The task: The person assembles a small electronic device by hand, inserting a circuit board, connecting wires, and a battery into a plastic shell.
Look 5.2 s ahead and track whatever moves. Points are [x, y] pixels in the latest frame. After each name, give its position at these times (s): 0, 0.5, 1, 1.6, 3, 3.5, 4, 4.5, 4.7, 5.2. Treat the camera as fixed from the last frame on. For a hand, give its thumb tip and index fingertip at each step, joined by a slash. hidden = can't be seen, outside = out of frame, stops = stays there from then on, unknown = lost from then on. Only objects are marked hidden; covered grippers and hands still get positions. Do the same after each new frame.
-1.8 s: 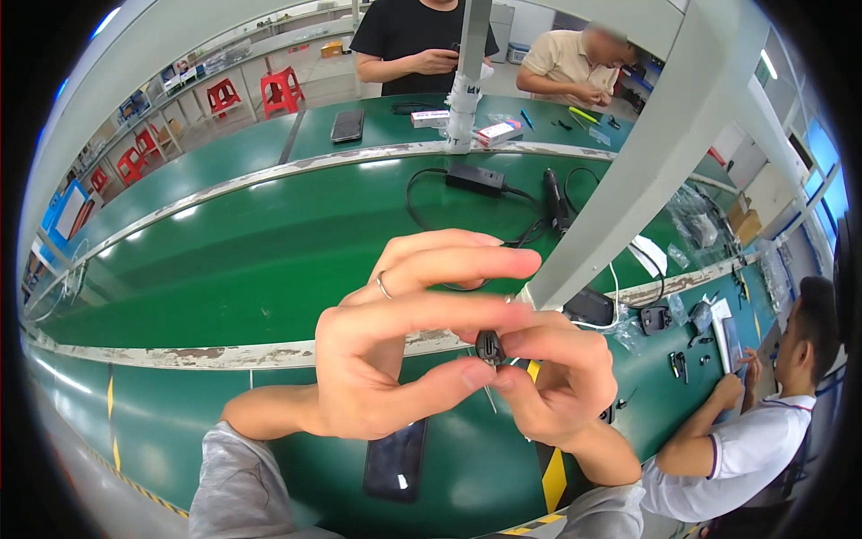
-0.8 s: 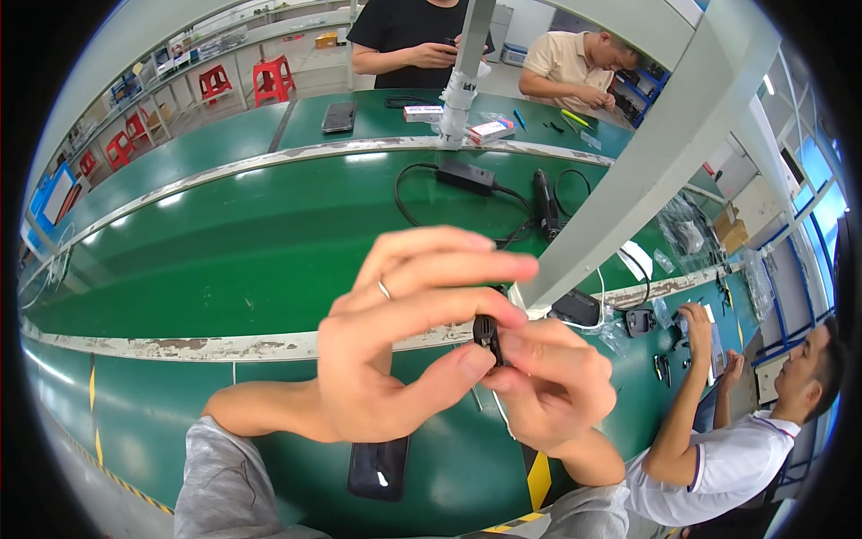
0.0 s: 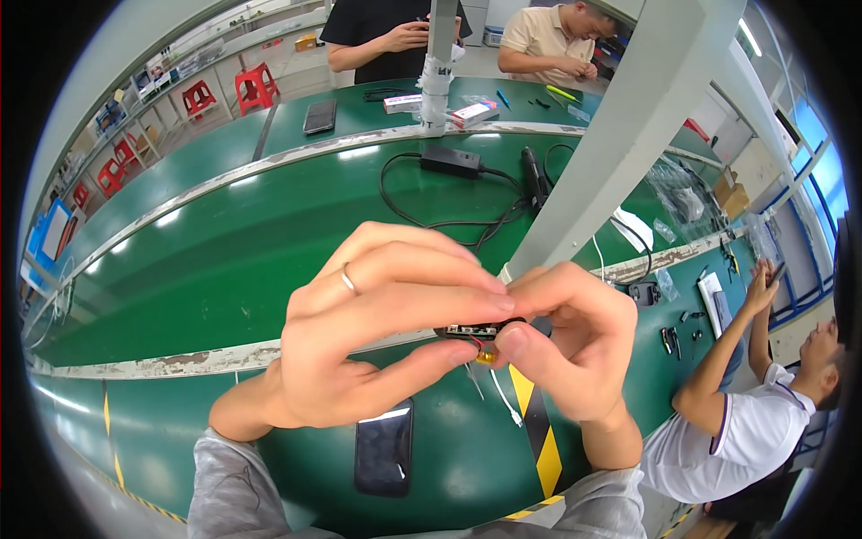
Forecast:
small black plastic shell with wired circuit board and battery: [478, 333] [483, 344] [488, 327] [495, 326] [486, 350] stops
left hand: [463, 350]/[477, 311] [458, 350]/[457, 316] [457, 342]/[450, 303] [461, 340]/[465, 312] [442, 334]/[449, 328] [448, 340]/[452, 330] [455, 345]/[464, 325] [448, 337]/[457, 315] [451, 343]/[460, 321] [453, 343]/[463, 320]
right hand: [500, 334]/[499, 310] [505, 334]/[493, 314] [488, 353]/[516, 299] [511, 340]/[526, 308] [512, 349]/[501, 313] [515, 356]/[508, 325] [524, 351]/[513, 325] [520, 351]/[516, 319] [520, 350]/[524, 331] [529, 346]/[535, 335]

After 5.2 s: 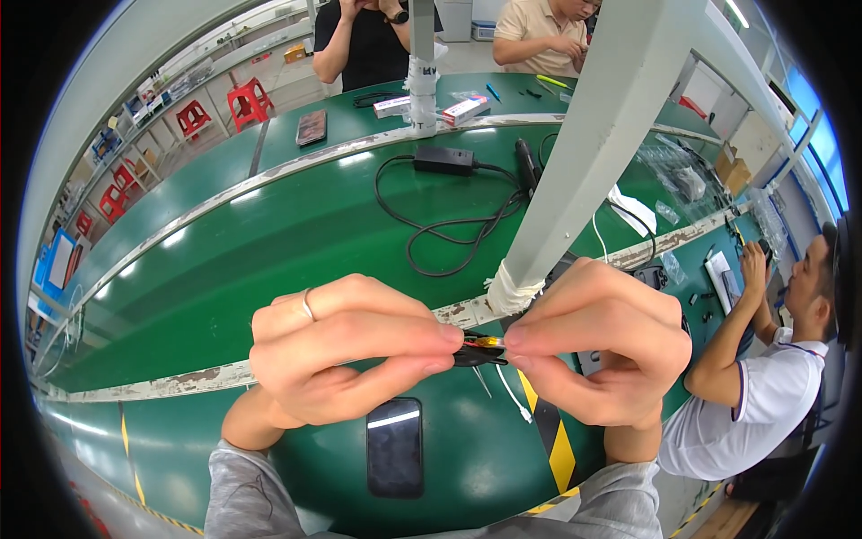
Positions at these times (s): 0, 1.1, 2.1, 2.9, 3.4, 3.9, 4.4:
small black plastic shell with wired circuit board and battery: [478, 350] [473, 350] [462, 351] [461, 369] [459, 368] [463, 373] [462, 353]
left hand: [442, 347]/[445, 324] [441, 358]/[442, 333] [437, 368]/[433, 341] [427, 366]/[412, 341] [427, 367]/[417, 344] [444, 384]/[444, 364] [454, 362]/[456, 339]
right hand: [521, 345]/[523, 335] [508, 354]/[503, 341] [501, 354]/[496, 344] [490, 392]/[488, 354] [486, 384]/[493, 355] [481, 373]/[476, 356] [476, 376]/[482, 354]

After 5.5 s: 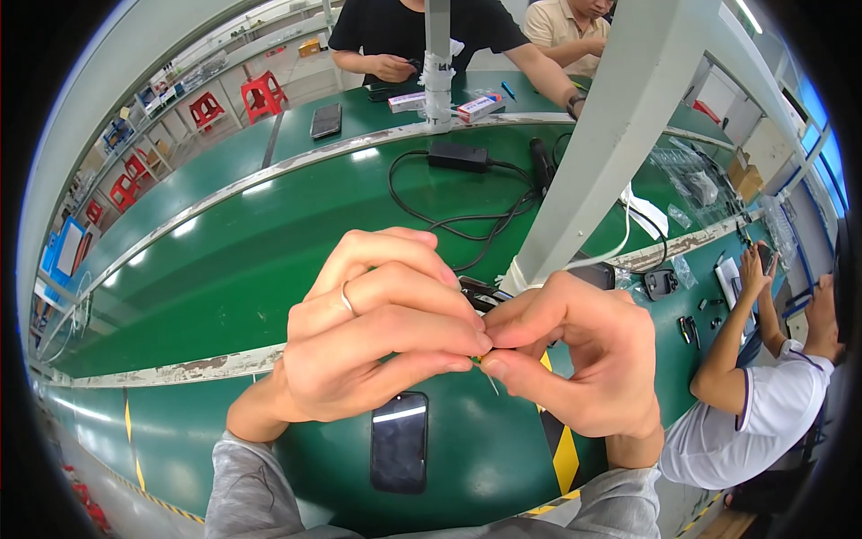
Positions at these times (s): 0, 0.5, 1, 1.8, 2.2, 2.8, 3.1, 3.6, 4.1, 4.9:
small black plastic shell with wired circuit board and battery: [480, 350] [482, 338] [483, 330] [489, 313] [492, 337] [486, 336] [459, 313] [454, 307] [456, 306] [473, 293]
left hand: [475, 367]/[467, 339] [462, 339]/[455, 322] [460, 339]/[471, 314] [448, 329]/[443, 304] [451, 348]/[457, 322] [465, 356]/[449, 335] [434, 326]/[424, 295] [443, 329]/[427, 271] [449, 310]/[421, 249] [439, 317]/[480, 302]
right hand: [488, 370]/[506, 348] [492, 358]/[501, 332] [501, 345]/[499, 322] [505, 334]/[501, 293] [492, 354]/[497, 310] [496, 354]/[508, 327] [501, 347]/[498, 290] [503, 328]/[510, 287] [480, 339]/[504, 314] [492, 322]/[458, 352]

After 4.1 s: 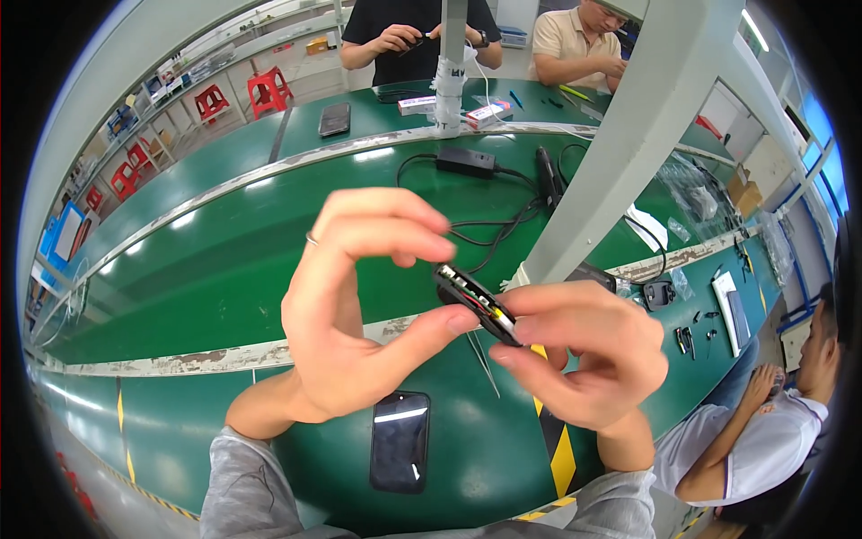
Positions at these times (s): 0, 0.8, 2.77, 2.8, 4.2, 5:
small black plastic shell with wired circuit board and battery: [477, 305] [493, 294] [496, 324] [496, 326] [468, 325] [476, 342]
left hand: [470, 308]/[450, 247] [460, 316]/[500, 302] [461, 348]/[459, 315] [461, 350]/[459, 320] [452, 335]/[489, 338] [449, 347]/[443, 367]
right hand: [496, 338]/[523, 314] [507, 323]/[478, 349] [508, 348]/[516, 302] [508, 347]/[515, 302] [486, 336]/[496, 313] [491, 365]/[480, 326]

